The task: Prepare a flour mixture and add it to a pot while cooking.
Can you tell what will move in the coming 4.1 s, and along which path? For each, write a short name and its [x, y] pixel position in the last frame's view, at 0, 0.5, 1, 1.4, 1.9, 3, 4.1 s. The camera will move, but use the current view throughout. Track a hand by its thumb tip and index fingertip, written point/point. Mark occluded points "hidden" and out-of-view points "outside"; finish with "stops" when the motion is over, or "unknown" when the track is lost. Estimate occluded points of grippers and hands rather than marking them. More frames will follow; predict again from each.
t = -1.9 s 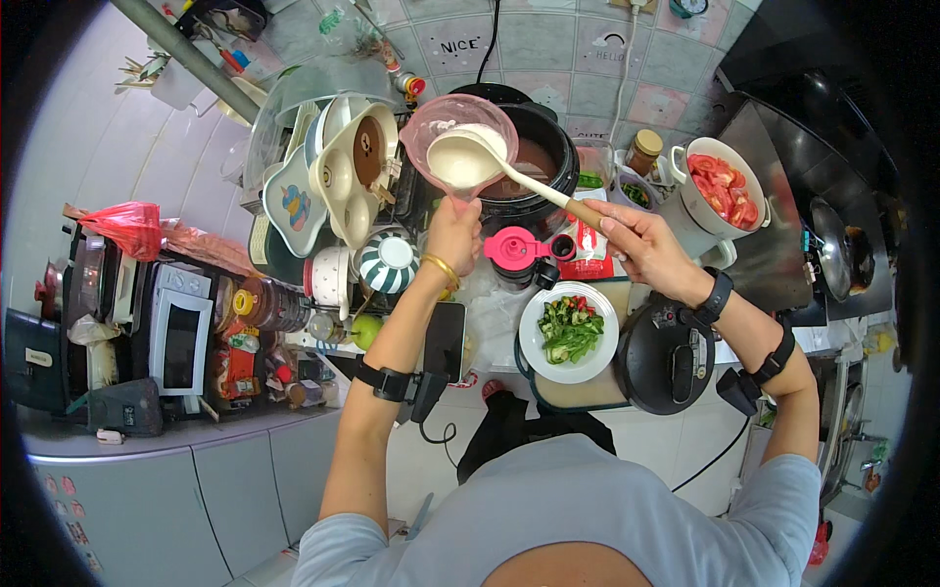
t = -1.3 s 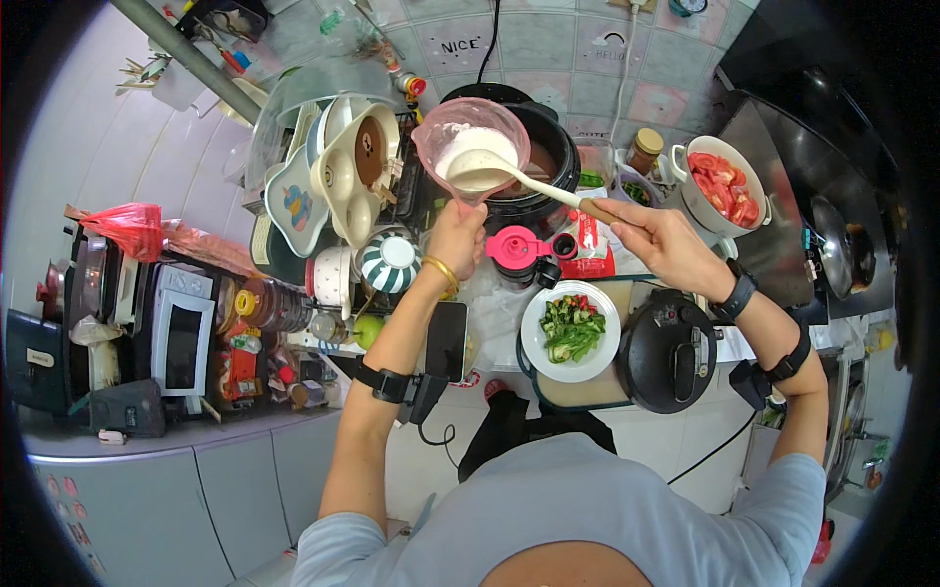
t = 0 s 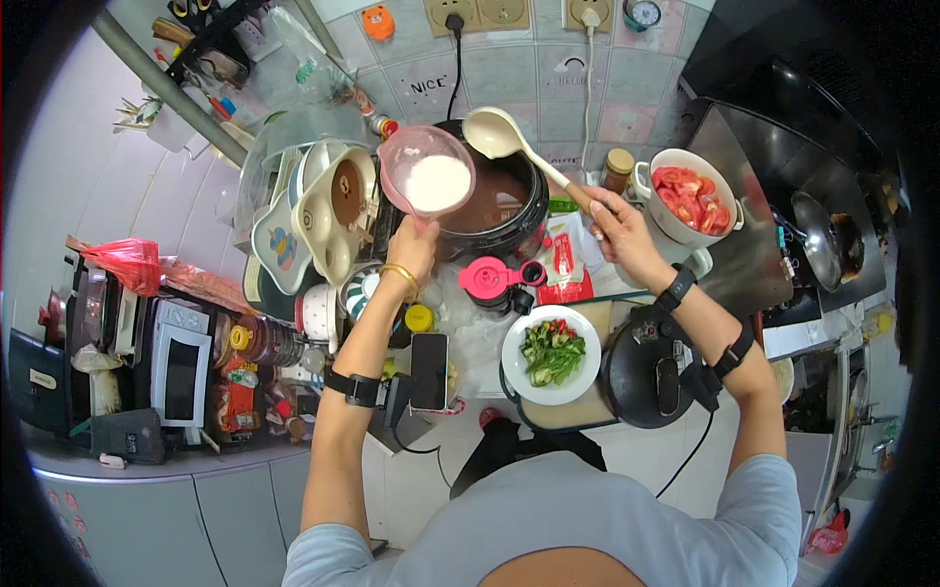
cream ladle with wooden handle: [539, 161] [512, 191] [510, 207] [494, 192] [516, 195] [517, 191] [524, 199]
left hand: [437, 222]/[430, 230] [427, 222]/[414, 230] [430, 217]/[415, 225] [430, 216]/[415, 223] [427, 216]/[413, 222] stops
right hand: [595, 206]/[582, 194] [531, 205]/[532, 202] [525, 192]/[524, 209] [517, 191]/[518, 204] [532, 189]/[548, 199] [540, 193]/[541, 196] [552, 208]/[550, 202]

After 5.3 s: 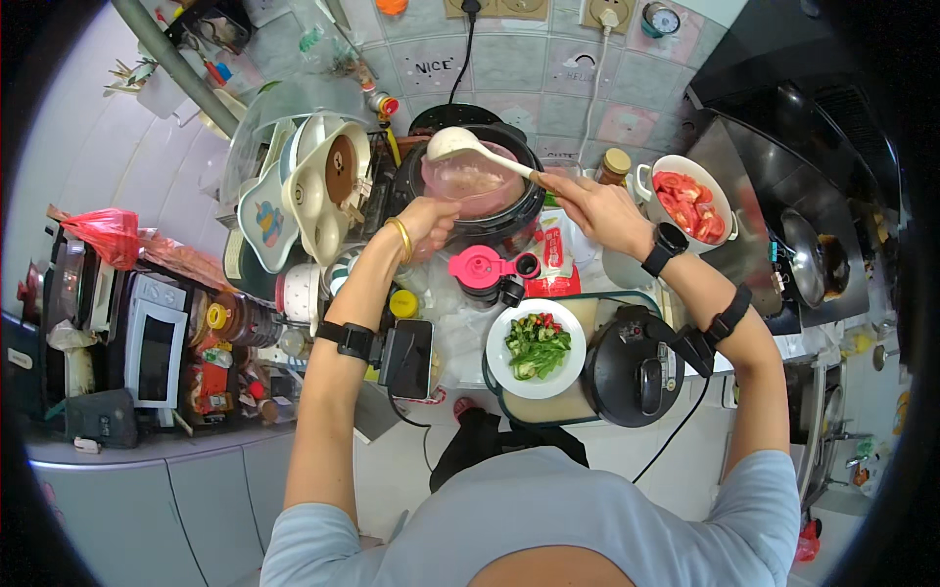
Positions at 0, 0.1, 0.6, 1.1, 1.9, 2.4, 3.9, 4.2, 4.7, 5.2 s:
pink translucent plastic water scoop: [470, 179] [471, 179] [451, 158] [455, 155] [456, 154] [457, 151] [405, 138] [404, 143] [405, 146] [391, 156]
cream ladle with wooden handle: [499, 160] [501, 163] [507, 182] [502, 157] [507, 162] [514, 186] [490, 188] [497, 160] [506, 198] [492, 191]
left hand: [459, 204]/[446, 212] [457, 199]/[445, 207] [446, 200]/[436, 205] [437, 190]/[425, 199] [439, 188]/[427, 194] [434, 189]/[424, 179] [410, 189]/[404, 201] [410, 192]/[403, 205] [419, 196]/[411, 212] [409, 206]/[407, 223]
right hand: [567, 204]/[548, 174] [571, 206]/[549, 177] [582, 218]/[558, 191] [584, 190]/[550, 170] [576, 198]/[547, 176] [561, 227]/[547, 201] [534, 195]/[529, 209] [534, 189]/[523, 172] [517, 177]/[534, 188] [526, 177]/[520, 196]

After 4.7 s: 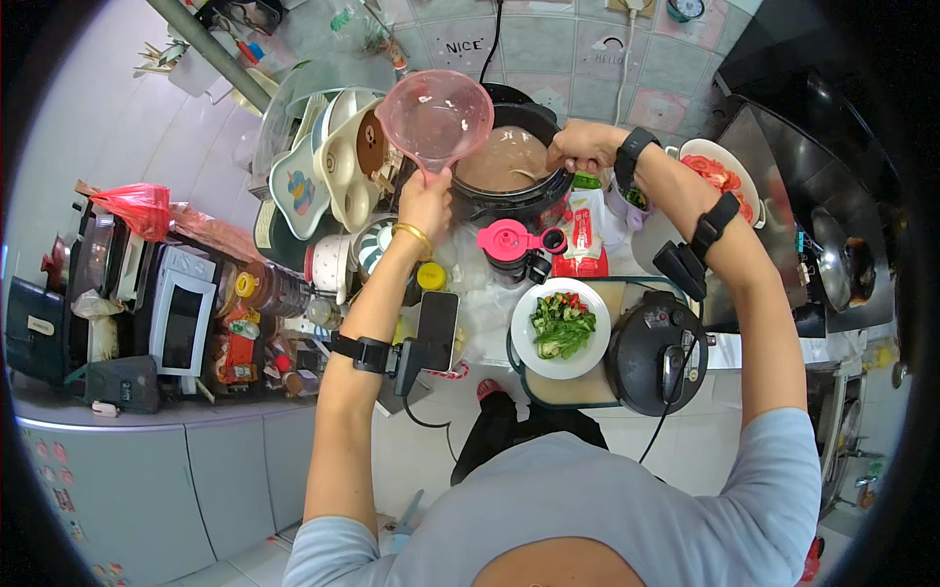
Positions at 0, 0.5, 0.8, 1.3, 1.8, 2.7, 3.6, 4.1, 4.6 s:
pink translucent plastic water scoop: [436, 120] [422, 129] [431, 131] [476, 187] [736, 403] [841, 462] [854, 424] stops
cream ladle with wooden handle: [535, 173] [521, 167] [530, 166] [552, 184] [552, 184] hidden hidden hidden hidden
left hand: [449, 169]/[441, 184] [438, 177]/[436, 194] [447, 180]/[448, 195] [479, 277]/[469, 271] [685, 452]/[676, 447] [826, 472]/[825, 469] [845, 435]/[843, 433] stops
right hand: [547, 155]/[563, 165] [555, 155]/[550, 174] [556, 146]/[543, 174] [611, 189]/[588, 199] [775, 390]/[761, 388] [817, 516]/[812, 516] [865, 438]/[868, 432] [865, 428]/[866, 427] [848, 434]/[850, 432]

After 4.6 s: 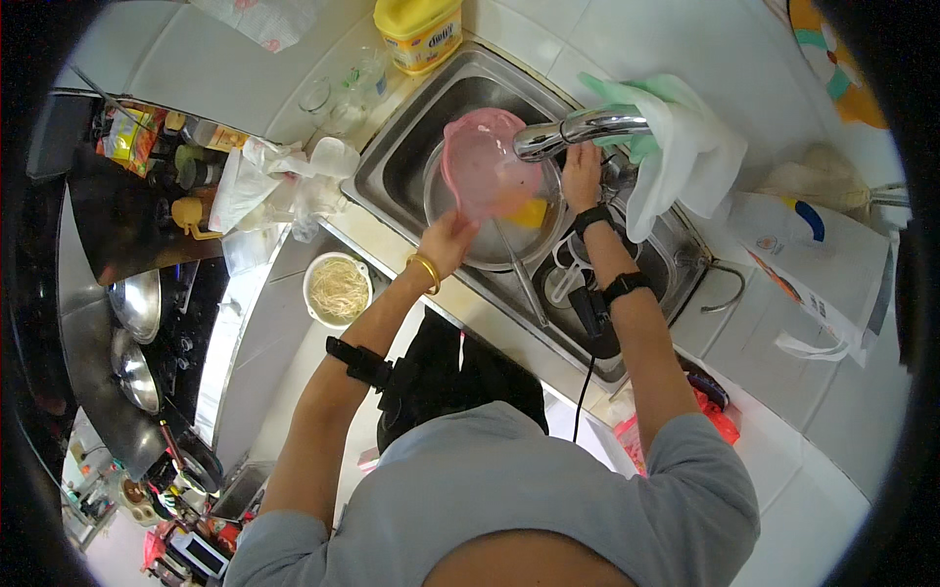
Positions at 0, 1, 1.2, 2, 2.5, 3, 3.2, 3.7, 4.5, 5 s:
pink translucent plastic water scoop: [489, 166] [487, 149] [488, 160] [474, 162] [501, 158] [500, 198] [502, 192] [493, 181] [491, 165] [487, 168]
yellow sponge: [524, 210] [524, 210] [524, 210] [524, 191] [480, 187] [502, 168] [490, 162] [486, 207] [473, 186] [504, 202]
left hand: [477, 226]/[476, 222] [471, 214]/[455, 212] [467, 216]/[451, 213] [458, 223]/[445, 219] [483, 221]/[474, 209] [475, 247]/[465, 241] [475, 249]/[469, 246] [480, 241]/[473, 220] [481, 244]/[474, 218] [521, 225]/[515, 225]
right hand: [567, 156]/[574, 146] [485, 187]/[480, 176] [507, 188]/[506, 176] [526, 192]/[524, 182] [488, 184]/[481, 172] [503, 178]/[503, 168] [504, 177]/[502, 167] [474, 187]/[467, 194] [473, 193]/[472, 190] [503, 182]/[502, 180]

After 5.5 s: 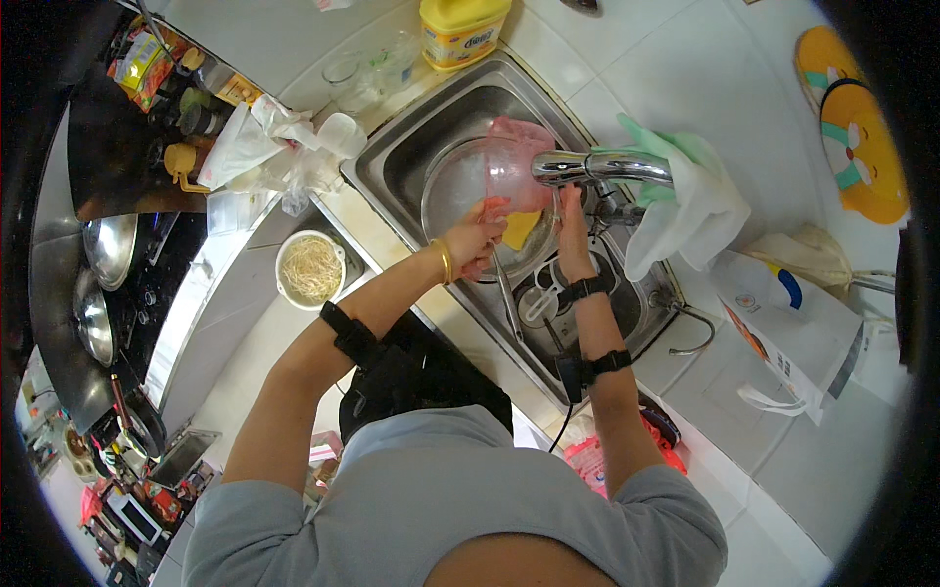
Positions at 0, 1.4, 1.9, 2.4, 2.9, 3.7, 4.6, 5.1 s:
pink translucent plastic water scoop: [519, 166] [485, 194] [512, 197] [520, 157] [529, 173] [556, 259] [727, 319] [818, 250]
left hand: [507, 229]/[510, 208] [442, 243]/[464, 212] [485, 231]/[497, 206] [494, 195]/[505, 183] [503, 202]/[504, 204] [544, 289]/[540, 300] [521, 231]/[527, 221] [504, 230]/[515, 219]
right hand: [587, 190]/[558, 183] [543, 148]/[517, 146] [511, 141]/[510, 141] [544, 228]/[541, 214] [578, 182]/[588, 169] [531, 301]/[536, 256] [808, 277]/[793, 308] [874, 201]/[870, 227]

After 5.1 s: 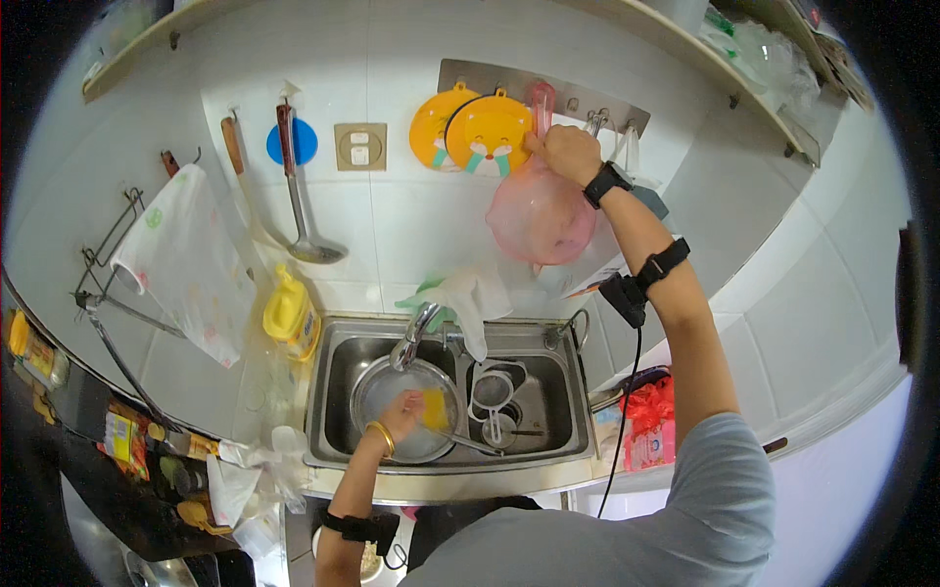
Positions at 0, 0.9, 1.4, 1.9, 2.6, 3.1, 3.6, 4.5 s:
pink translucent plastic water scoop: [540, 210] hidden hidden hidden [513, 215] stops
yellow sponge: [433, 408] [433, 408] [433, 408] [427, 396] [430, 426] [396, 401] [411, 383] [400, 389]
long metal spatula: [458, 439] [458, 439] [458, 439] [443, 440] [421, 442] [404, 448] [397, 453] [399, 460]
left hand: [422, 406]/[423, 396] [421, 443]/[421, 440] [419, 448]/[417, 445] [385, 449]/[375, 445] [429, 440]/[437, 448] [414, 457]/[419, 472] [399, 480]/[405, 497] [403, 483]/[402, 499]
right hand: [530, 140]/[552, 146] [521, 429]/[526, 431] [532, 436]/[535, 433] [426, 417]/[420, 399] [418, 413]/[418, 421] [388, 396]/[392, 401] [406, 375]/[404, 376] [389, 381]/[399, 383]

